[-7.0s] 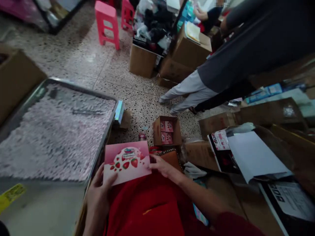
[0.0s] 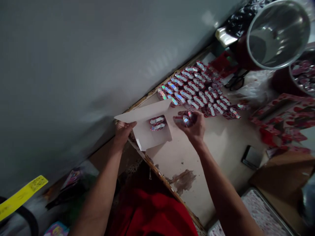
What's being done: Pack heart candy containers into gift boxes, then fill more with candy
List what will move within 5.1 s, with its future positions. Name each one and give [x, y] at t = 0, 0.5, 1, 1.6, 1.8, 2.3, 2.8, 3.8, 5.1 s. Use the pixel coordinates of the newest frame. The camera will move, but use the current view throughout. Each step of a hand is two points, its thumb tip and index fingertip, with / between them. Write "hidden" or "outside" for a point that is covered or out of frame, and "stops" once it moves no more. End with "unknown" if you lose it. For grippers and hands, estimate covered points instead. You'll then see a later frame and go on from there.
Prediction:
pink strawberry gift box: [150, 128] [147, 126] [149, 127] [149, 125] [147, 127] [146, 126] [148, 126] [149, 127] [197, 144]
pair of heart candy containers: [184, 120] [138, 128] [142, 126] stops
pair of heart candy containers: hidden hidden hidden [171, 134] [154, 140] [157, 140] [157, 135] hidden [198, 155]
pair of heart candy containers: hidden hidden hidden hidden hidden hidden hidden [162, 138] [184, 147]
right hand: [174, 122]/[186, 112] [140, 137]/[136, 124] unknown

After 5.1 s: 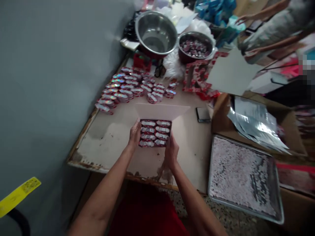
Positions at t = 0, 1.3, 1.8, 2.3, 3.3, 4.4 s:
pink strawberry gift box: [156, 131] [166, 136] [166, 136] [165, 133] [166, 132] [168, 133]
right hand: [168, 137]/[168, 129] [179, 129]/[177, 123] [165, 151]/[171, 131] [166, 141]/[163, 126] [164, 143]/[164, 128] [155, 141]/[148, 133]

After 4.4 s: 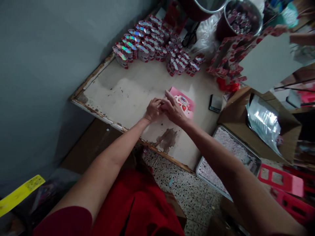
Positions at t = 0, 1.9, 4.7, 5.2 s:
pink strawberry gift box: [180, 105] [226, 212] outside [221, 234]
left hand: [165, 108]/[164, 103] [220, 201]/[220, 187] outside/[236, 223] unknown
right hand: [165, 109]/[161, 99] outside/[229, 232] outside outside

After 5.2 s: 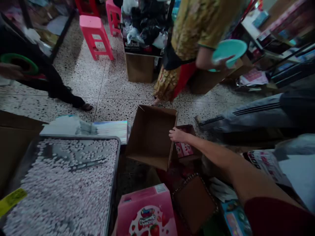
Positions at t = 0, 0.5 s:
pink strawberry gift box: [157, 196] [160, 162]
empty brown cardboard carton: [153, 136] [155, 123]
right hand: [173, 139]/[175, 140] [167, 123]/[164, 122]

